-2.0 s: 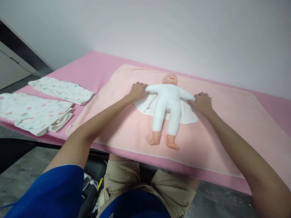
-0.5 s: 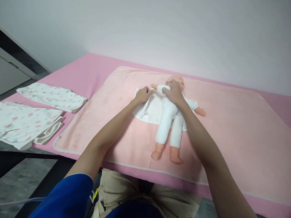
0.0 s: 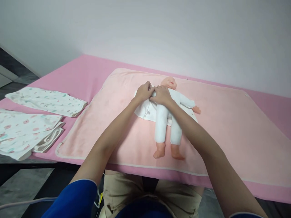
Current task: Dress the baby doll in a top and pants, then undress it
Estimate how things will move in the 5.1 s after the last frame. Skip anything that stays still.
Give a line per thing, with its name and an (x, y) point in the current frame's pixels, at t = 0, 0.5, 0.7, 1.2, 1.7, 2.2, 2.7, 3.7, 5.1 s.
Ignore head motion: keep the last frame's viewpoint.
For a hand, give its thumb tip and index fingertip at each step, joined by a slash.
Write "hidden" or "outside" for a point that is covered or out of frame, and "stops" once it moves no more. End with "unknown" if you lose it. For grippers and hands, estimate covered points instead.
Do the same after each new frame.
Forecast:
baby doll: (169, 110) (169, 106) (164, 104) (165, 110) (161, 109) (161, 108) (164, 110) (167, 109) (167, 109)
white patterned baby top: (148, 110) (150, 108) (146, 108) (146, 98) (145, 99) (146, 100) (148, 100) (165, 104) (166, 104)
left hand: (152, 88)/(150, 89) (153, 86)/(151, 87) (156, 86)/(154, 88) (180, 97)/(177, 94) (188, 98)/(182, 98) (188, 101)/(183, 100) (176, 89)/(179, 89) (151, 118)/(150, 112) (163, 96)/(165, 90)
right hand: (151, 97)/(153, 92) (179, 103)/(176, 93) (177, 99)/(173, 90) (174, 110)/(172, 109) (178, 105)/(180, 104) (193, 99)/(193, 102) (184, 100)/(183, 103) (179, 125)/(181, 119) (171, 105)/(175, 109)

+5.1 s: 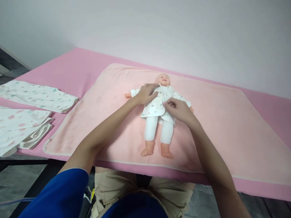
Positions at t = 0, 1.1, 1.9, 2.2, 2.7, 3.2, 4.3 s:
white patterned baby top: (160, 101) (161, 102) (161, 102) (161, 102) (161, 102) (161, 102) (159, 107)
left hand: (157, 93)/(160, 87) (142, 91)/(144, 88) (125, 92)/(129, 91) (151, 84)/(150, 89) (156, 88)/(155, 87) (154, 86)/(150, 90) (144, 120)/(142, 117)
right hand: (164, 102)/(168, 107) (182, 91)/(180, 94) (193, 104)/(189, 103) (176, 91)/(173, 89) (171, 92)/(169, 89) (174, 93)/(172, 94) (176, 126)/(179, 122)

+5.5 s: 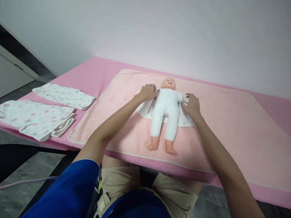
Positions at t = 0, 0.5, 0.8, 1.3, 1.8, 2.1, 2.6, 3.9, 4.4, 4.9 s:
white patterned baby pants: (65, 96) (65, 96) (65, 96) (65, 96) (65, 96) (65, 96) (65, 96) outside (177, 201) (183, 200)
left hand: (159, 90)/(155, 90) (157, 96)/(158, 89) (154, 98)/(160, 92) (155, 96)/(161, 90) (159, 93)/(160, 89) (158, 99)/(160, 89) (145, 112)/(146, 105) outside outside outside
right hand: (182, 102)/(185, 96) (183, 97)/(184, 92) (178, 102)/(178, 93) (181, 102)/(179, 93) (180, 101)/(181, 91) (179, 106)/(181, 95) (182, 148)/(182, 134) unknown

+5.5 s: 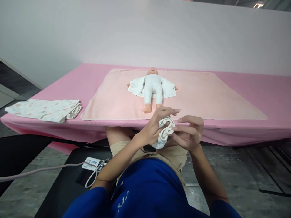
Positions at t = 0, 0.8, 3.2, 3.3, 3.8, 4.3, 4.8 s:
white patterned baby pants: (165, 132) (169, 134) (161, 84) (161, 84) (158, 86) (163, 79) (165, 76)
left hand: (171, 130)/(179, 112) (168, 123)/(179, 109) (154, 42)/(154, 51) (156, 42)/(154, 50) (157, 44)/(152, 55) (155, 47)/(155, 58) (157, 53)/(159, 60)
right hand: (169, 129)/(174, 128) (172, 133)/(176, 129) (159, 58)/(159, 66) (156, 64)/(159, 68) (152, 70)/(153, 69) (155, 72)/(153, 73) (158, 65)/(154, 66)

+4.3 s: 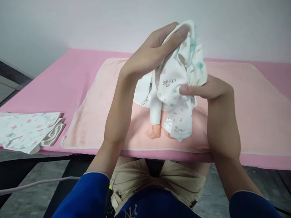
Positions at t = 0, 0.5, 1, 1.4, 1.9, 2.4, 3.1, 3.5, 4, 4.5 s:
white patterned baby pants: (180, 79) (187, 74) (199, 61) (202, 57) (215, 85) (173, 135) (164, 138) (164, 130) (169, 132) (171, 130)
left hand: (189, 25)/(182, 53) (191, 40)/(188, 56) (194, 42)/(196, 54) (194, 37)/(191, 59) (191, 61)/(171, 87) (171, 137)/(165, 122) (151, 131)/(153, 132) (150, 124)/(151, 117) (178, 122)/(172, 118) (177, 113)/(176, 112)
right hand: (180, 89)/(171, 84) (192, 77)/(177, 70) (204, 64)/(197, 50) (213, 68)/(195, 88) (248, 74)/(224, 87) (174, 131)/(174, 122) (163, 131)/(161, 128) (167, 129)/(167, 123) (181, 125)/(176, 119) (178, 123)/(172, 122)

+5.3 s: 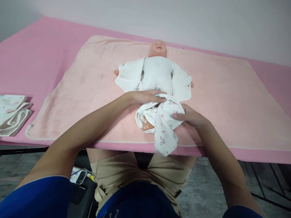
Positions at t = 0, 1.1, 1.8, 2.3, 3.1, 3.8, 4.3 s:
white patterned baby pants: (161, 119) (163, 119) (167, 116) (169, 114) (167, 110) (166, 122) (165, 130)
left hand: (169, 104)/(169, 105) (170, 106)/(170, 107) (168, 108)/(167, 110) (168, 110)/(169, 111) (159, 121)/(169, 111) (172, 118)/(171, 112) (167, 129)/(166, 121)
right hand: (171, 116)/(164, 114) (172, 117)/(164, 115) (178, 106)/(165, 99) (179, 110)/(165, 103) (177, 104)/(166, 100) (179, 127)/(167, 113) (169, 135)/(169, 125)

